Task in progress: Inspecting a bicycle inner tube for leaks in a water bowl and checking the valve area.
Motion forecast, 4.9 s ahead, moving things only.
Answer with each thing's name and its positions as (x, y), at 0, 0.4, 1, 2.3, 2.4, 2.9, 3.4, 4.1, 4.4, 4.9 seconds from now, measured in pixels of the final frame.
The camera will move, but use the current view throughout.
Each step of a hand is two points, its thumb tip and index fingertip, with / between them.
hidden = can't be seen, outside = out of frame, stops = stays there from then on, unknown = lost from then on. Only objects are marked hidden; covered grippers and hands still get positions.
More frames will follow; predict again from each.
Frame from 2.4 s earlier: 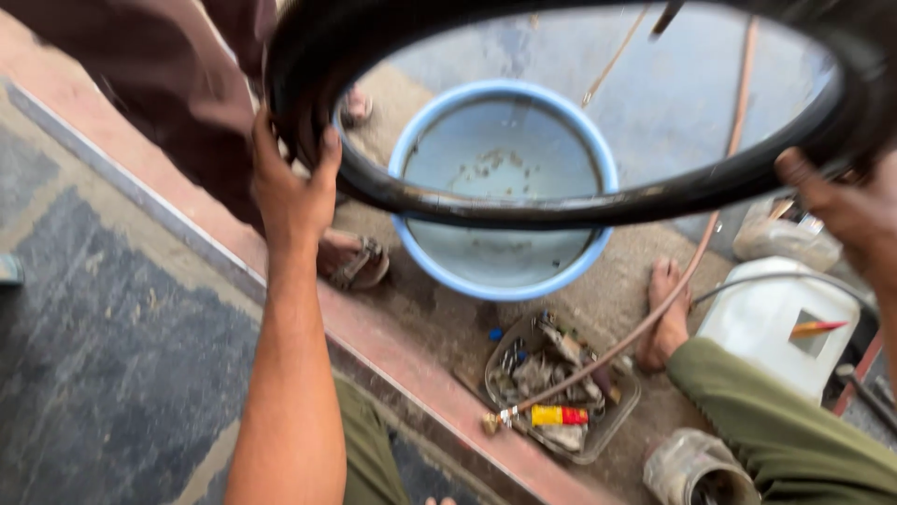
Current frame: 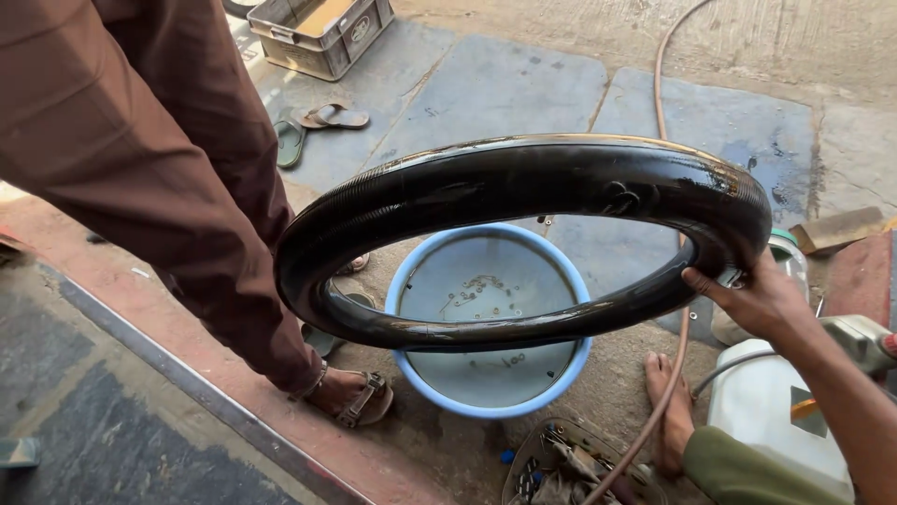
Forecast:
black inflated inner tube: (526, 182) (565, 184) (526, 212) (535, 217) (536, 218) (540, 212) (542, 181) (547, 165) (544, 159) (535, 164)
right hand: (686, 279)/(715, 234) (689, 283)/(736, 234) (686, 284)/(725, 250) (661, 295)/(699, 244) (665, 291)/(705, 242) (695, 264)/(750, 210) (701, 280)/(734, 225) (679, 269)/(724, 208) (661, 271)/(686, 255) (664, 271)/(695, 239)

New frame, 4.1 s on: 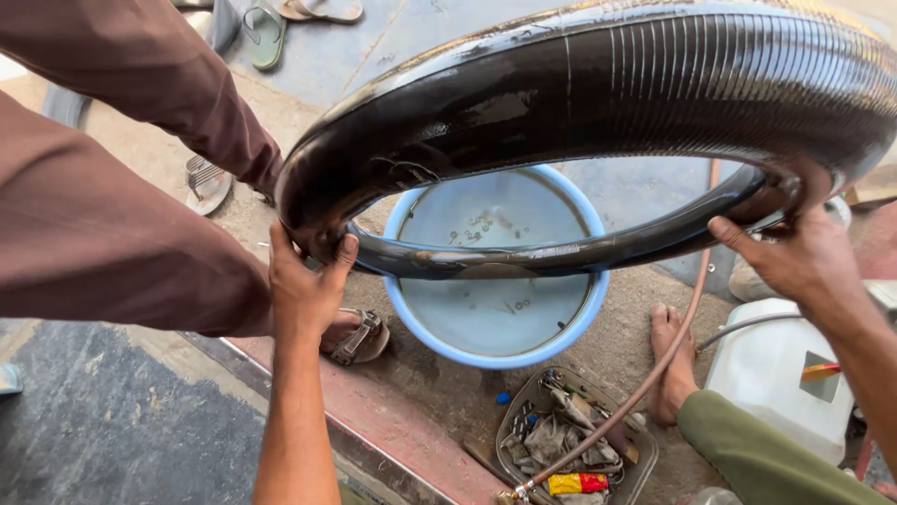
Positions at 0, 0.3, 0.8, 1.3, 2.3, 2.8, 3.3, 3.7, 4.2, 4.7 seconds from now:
black inflated inner tube: (582, 101) (578, 93) (567, 99) (566, 122) (543, 144) (544, 145) (548, 147) (558, 141) (540, 140) (553, 132)
left hand: (360, 239)/(297, 213) (366, 240)/(314, 213) (356, 245)/(303, 217) (351, 240)/(289, 222) (365, 254)/(305, 235) (378, 257)/(318, 230) (369, 254)/(312, 233) (347, 264)/(301, 234) (348, 258)/(281, 237) (369, 265)/(315, 246)
right hand: (722, 230)/(790, 159) (700, 231)/(730, 213) (704, 232)/(746, 195) (752, 208)/(836, 166) (708, 237)/(741, 193) (695, 243)/(729, 184) (725, 238)/(757, 194) (764, 215)/(860, 154) (724, 257)/(783, 196) (712, 255)/(764, 218)

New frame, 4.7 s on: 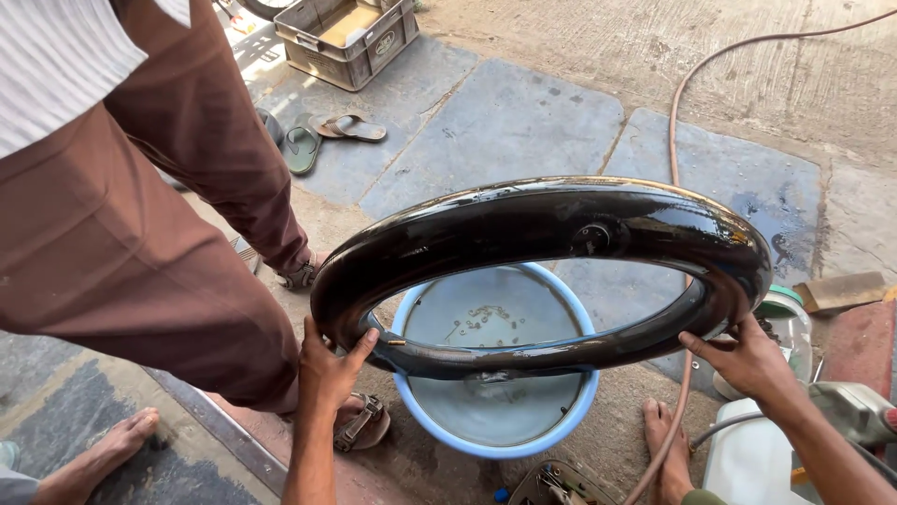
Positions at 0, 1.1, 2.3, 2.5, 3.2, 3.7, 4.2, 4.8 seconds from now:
black inflated inner tube: (541, 226) (539, 232) (556, 218) (555, 217) (555, 233) (551, 257) (546, 285) (555, 357)
left hand: (376, 331)/(327, 311) (355, 324)/(300, 297) (387, 335)/(341, 300) (386, 334)/(340, 298) (375, 327)/(318, 306) (372, 320)/(318, 294) (374, 321)/(310, 294) outside
right hand: (684, 340)/(728, 309) (713, 317)/(767, 267) (676, 346)/(693, 331) (675, 345)/(693, 327) (721, 324)/(746, 295) (713, 324)/(756, 282) (699, 340)/(702, 317) (706, 332)/(700, 320)

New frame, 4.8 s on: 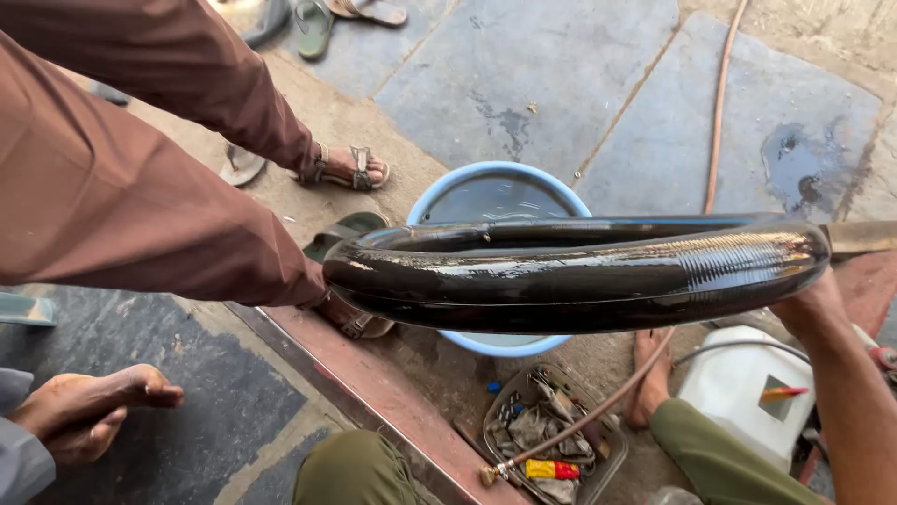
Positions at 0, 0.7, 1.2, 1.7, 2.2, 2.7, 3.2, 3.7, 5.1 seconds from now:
black inflated inner tube: (577, 281) (589, 264) (597, 246) (604, 230) (597, 220) (596, 190) (611, 186) (610, 176) (604, 158)
left hand: (128, 405)/(154, 391) (150, 386)/(161, 406) (154, 372)/(172, 387) (144, 371)/(151, 385) (314, 306)/(278, 213) (395, 240)/(336, 190) (415, 246)/(359, 190) (416, 248)/(370, 196) (396, 246)/(350, 207)

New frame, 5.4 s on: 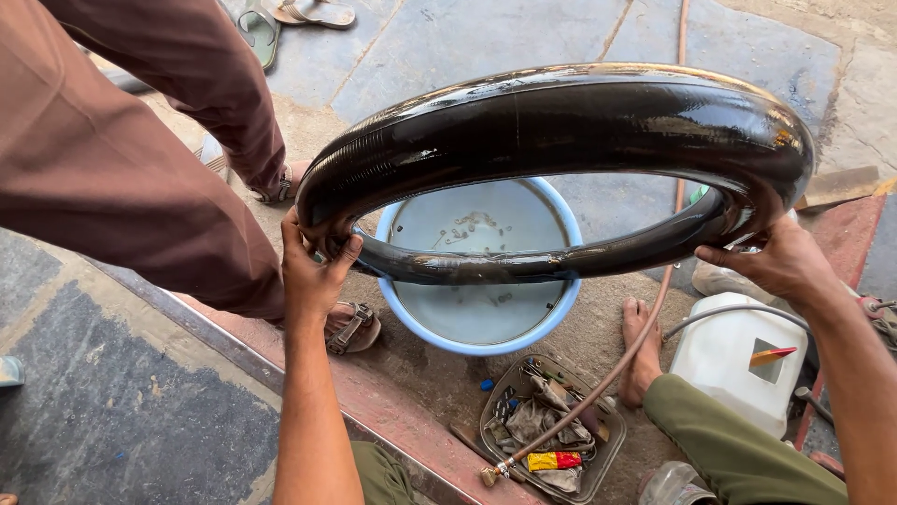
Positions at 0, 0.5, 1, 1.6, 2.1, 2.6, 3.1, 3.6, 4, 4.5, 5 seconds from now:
black inflated inner tube: (555, 126) (549, 129) (545, 133) (515, 96) (519, 99) (514, 101) (517, 115) (512, 124) (507, 117) stops
left hand: (361, 239)/(313, 206) (356, 236)/(308, 207) (353, 226)/(289, 203) (341, 225)/(283, 209) (357, 232)/(301, 213) (350, 241)/(307, 222) (340, 227)/(277, 209) (348, 232)/(284, 219) (353, 229)/(275, 228) (357, 228)/(278, 230) (356, 244)/(308, 240)
right hand: (700, 256)/(740, 187) (705, 257)/(739, 183) (746, 226)/(811, 161) (687, 240)/(731, 197) (673, 245)/(712, 196) (702, 216)/(751, 166) (702, 222)/(750, 168) (681, 245)/(708, 186) (670, 251)/(707, 178) (663, 251)/(703, 178) (690, 220)/(733, 179)

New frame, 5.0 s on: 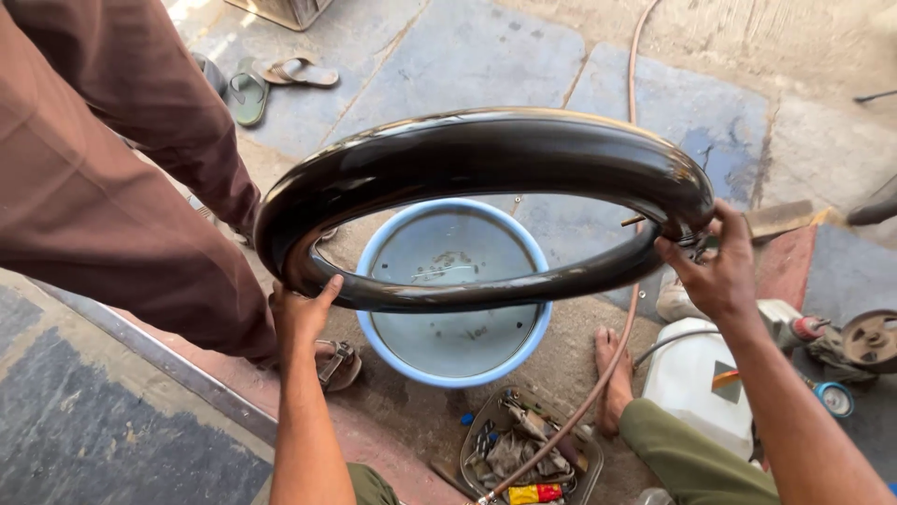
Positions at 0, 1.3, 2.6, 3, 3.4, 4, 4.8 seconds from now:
black inflated inner tube: (485, 157) (501, 180) (506, 167) (500, 165) (501, 172) (500, 176) (488, 180)
left hand: (344, 277)/(296, 274) (346, 264)/(297, 252) (352, 260)/(298, 244) (343, 257)/(288, 245) (354, 257)/(288, 236) (349, 261)/(295, 249) (346, 265)/(289, 256)
right hand: (656, 251)/(691, 214) (650, 272)/(667, 246) (632, 272)/(672, 207) (641, 262)/(675, 213) (655, 232)/(731, 179) (639, 270)/(665, 218) (640, 267)/(669, 223)

